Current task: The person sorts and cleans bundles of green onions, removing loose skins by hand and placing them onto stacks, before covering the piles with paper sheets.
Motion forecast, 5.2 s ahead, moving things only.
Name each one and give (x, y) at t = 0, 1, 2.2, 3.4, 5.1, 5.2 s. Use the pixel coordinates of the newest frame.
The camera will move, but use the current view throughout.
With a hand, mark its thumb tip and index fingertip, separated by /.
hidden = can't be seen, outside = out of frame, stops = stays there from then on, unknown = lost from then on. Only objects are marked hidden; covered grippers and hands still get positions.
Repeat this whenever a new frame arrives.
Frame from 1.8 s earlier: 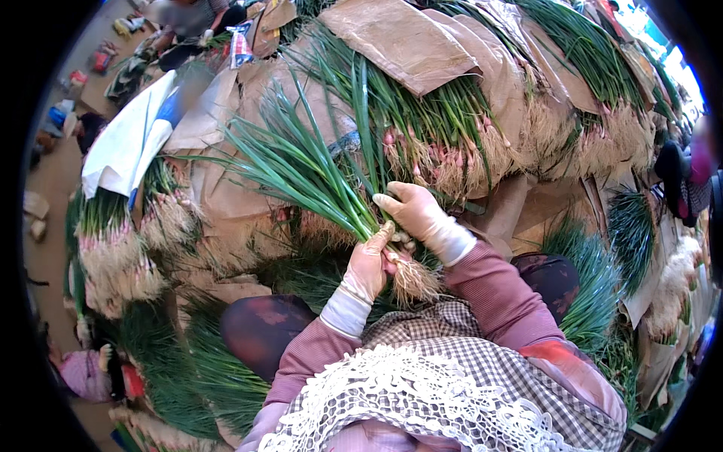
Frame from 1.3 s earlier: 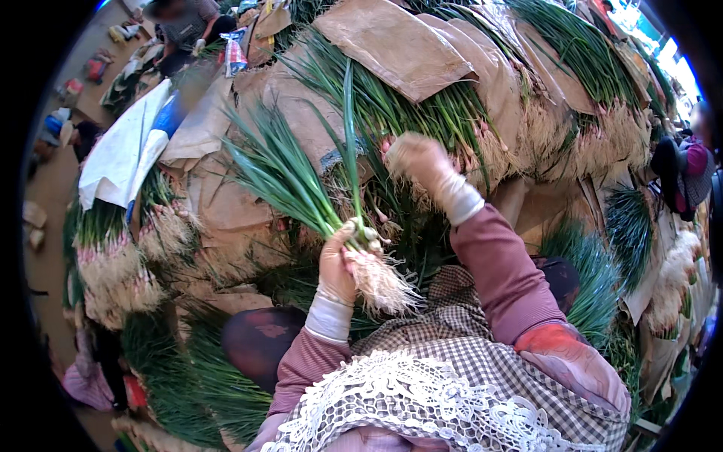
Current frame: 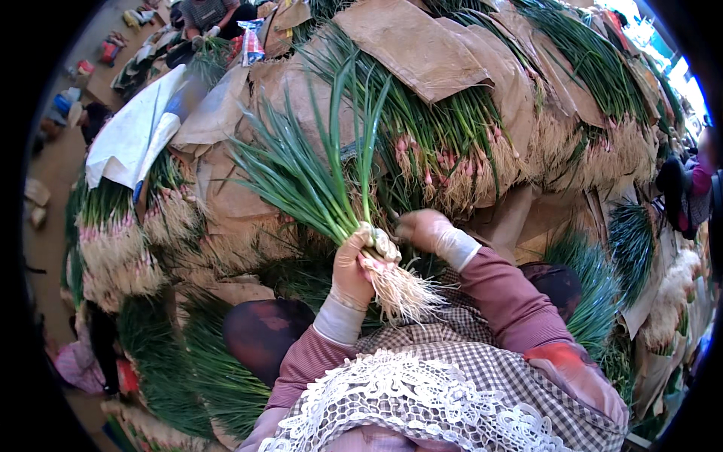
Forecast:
bunch of green onions: (332, 206) (344, 201) (325, 202) (328, 205) (316, 202) (319, 203)
left hand: (360, 227)/(371, 234) (384, 233)/(391, 239) (358, 220)/(374, 218) (364, 237)/(380, 230) (340, 223)/(360, 208) (343, 223)/(362, 209)
right hand: (399, 237)/(405, 231) (387, 212)/(390, 215) (400, 226)/(405, 217) (396, 147)/(401, 149) (408, 152)/(419, 149) (408, 151)/(416, 149)

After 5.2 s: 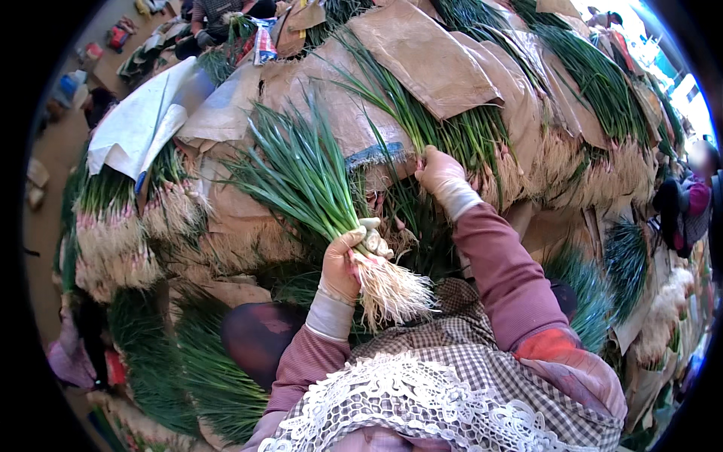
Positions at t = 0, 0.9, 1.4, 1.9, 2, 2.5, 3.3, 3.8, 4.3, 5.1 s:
bunch of green onions: (330, 208) (341, 208) (338, 206) (330, 209) (337, 213) (335, 220) (326, 214) (346, 219) (349, 226) (303, 222)
left hand: (353, 229)/(372, 217) (368, 237)/(384, 238) (367, 239)/(388, 230) (364, 230)/(382, 228) (368, 236)/(387, 235) (365, 242)/(375, 244) (353, 233)/(370, 226) (382, 247)/(396, 246) (372, 257)/(381, 266) (328, 262)/(343, 253)
right hand: (416, 163)/(424, 161) (398, 246)/(409, 235) (422, 157)/(433, 152) (417, 219)/(421, 215) (405, 256)/(407, 248) (399, 195)/(398, 207) (415, 204)/(412, 205) (401, 214)/(388, 211) (383, 182)/(371, 196) (424, 160)/(426, 148)

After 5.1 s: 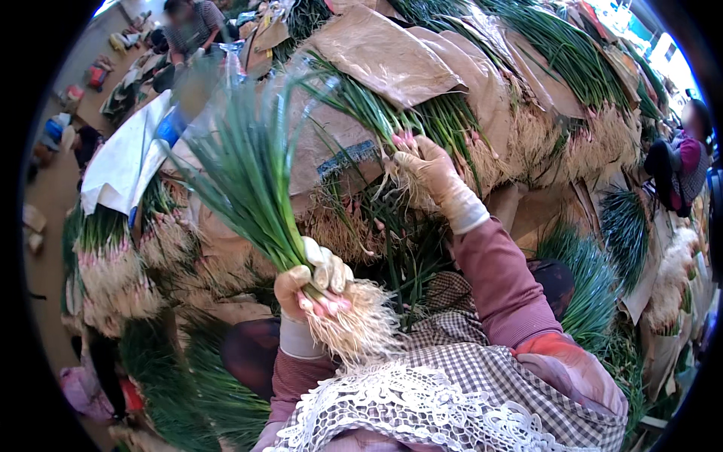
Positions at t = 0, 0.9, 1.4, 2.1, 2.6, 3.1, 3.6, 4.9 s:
bunch of green onions: (277, 235) (299, 233) (310, 229) (314, 237) (319, 232) (312, 225) (308, 225) (317, 229)
left hand: (306, 271)/(318, 260) (322, 248)/(342, 230) (339, 247)/(355, 233) (343, 261)/(351, 249) (337, 259)/(360, 241) (342, 243)/(359, 233) (323, 248)/(344, 232) (341, 249)/(357, 244)
right hand: (397, 158)/(398, 146) (383, 172)/(399, 179) (392, 216)/(395, 213) (361, 219)/(364, 219) (384, 160)/(388, 162) (380, 253)/(382, 250) (370, 237)/(373, 232) (353, 204)/(349, 218)

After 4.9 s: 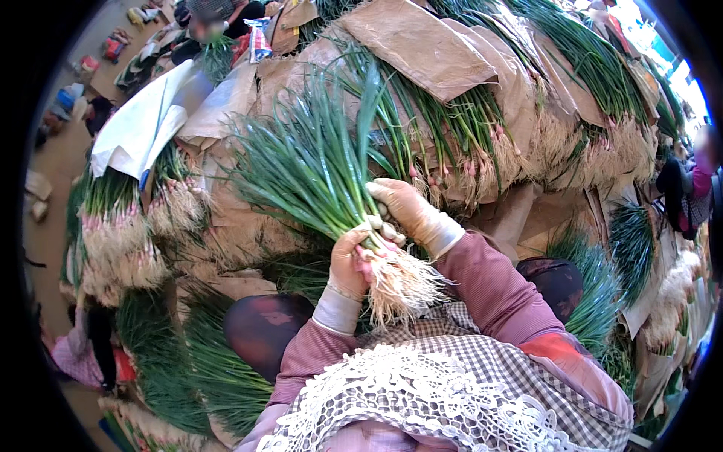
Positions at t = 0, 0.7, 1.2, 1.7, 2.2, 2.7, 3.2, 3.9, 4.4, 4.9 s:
bunch of green onions: (339, 203) (334, 204) (336, 202) (351, 201) (346, 197) (337, 200) (337, 198) (348, 204) (343, 202) (363, 202)
left hand: (362, 226)/(378, 223) (346, 226)/(374, 213) (350, 226)/(376, 212) (373, 228)/(391, 223) (363, 227)/(389, 209) (352, 228)/(377, 217) (353, 225)/(374, 216) (365, 231)/(386, 224) (359, 235)/(391, 223) (376, 228)/(401, 227)
right hand: (376, 184)/(370, 197) (435, 134)/(435, 139) (445, 140)/(443, 149) (398, 215)/(392, 230) (427, 189)/(430, 186) (436, 163)/(433, 165) (435, 159)/(430, 158) (384, 215)/(391, 216) (466, 166)/(471, 166) (407, 198)/(389, 221)

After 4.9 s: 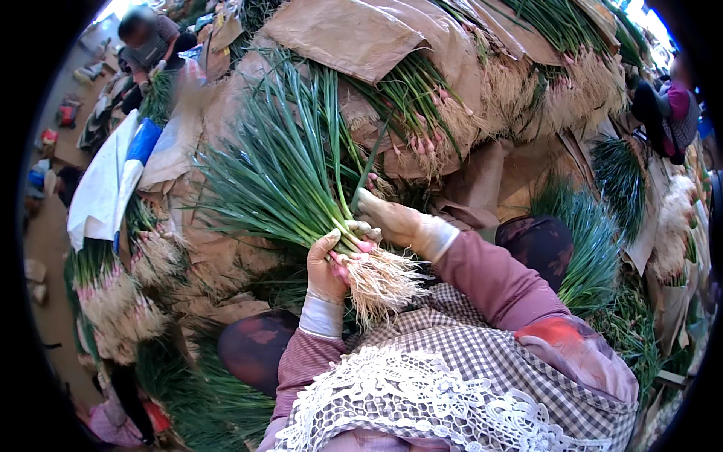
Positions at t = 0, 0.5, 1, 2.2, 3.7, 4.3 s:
bunch of green onions: (314, 208) (301, 207) (279, 208) (299, 208) (256, 125) outside
left hand: (333, 231)/(359, 222) (319, 230)/(345, 205) (301, 226)/(324, 207) (321, 227)/(348, 214) (287, 110)/(306, 94) outside
right hand: (362, 191)/(350, 218) (406, 152)/(415, 148) (373, 176)/(383, 169) (360, 203)/(362, 209) (465, 183)/(449, 207) (403, 279)/(379, 269)

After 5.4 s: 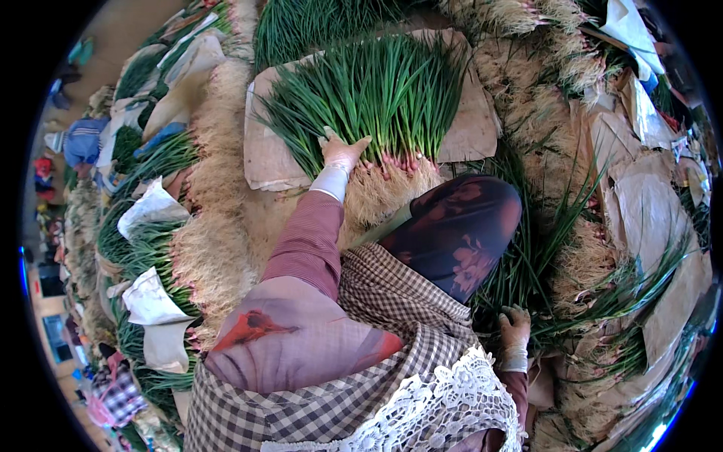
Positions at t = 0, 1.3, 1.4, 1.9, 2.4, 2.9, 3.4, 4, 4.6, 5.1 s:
large beige paper sheet: (371, 113) (379, 118) (380, 115) (325, 113) (340, 123) (342, 118) (350, 100) (348, 103) (362, 96) (355, 95)
white paper sheet: (151, 208) (151, 208) (151, 208) (151, 208) (151, 208) (151, 208) (151, 208) (151, 208) (149, 212) (157, 227)
left hand: (369, 139)/(322, 128) (402, 161)/(365, 126) (408, 160)/(371, 124) (404, 159)/(370, 125) (273, 183)/(274, 186) (263, 161)/(265, 166) (401, 150)/(396, 163) (376, 163)/(375, 163) (154, 229)/(147, 223) (160, 219)/(159, 211)
right hand: (502, 317)/(507, 307) (493, 147)/(504, 150) (494, 143)/(506, 146) (392, 143)/(399, 150) (419, 131)/(421, 126) (458, 118)/(458, 100) (422, 120)/(418, 125) (399, 130)/(407, 123) (407, 129)/(417, 122) (408, 124)/(413, 117)

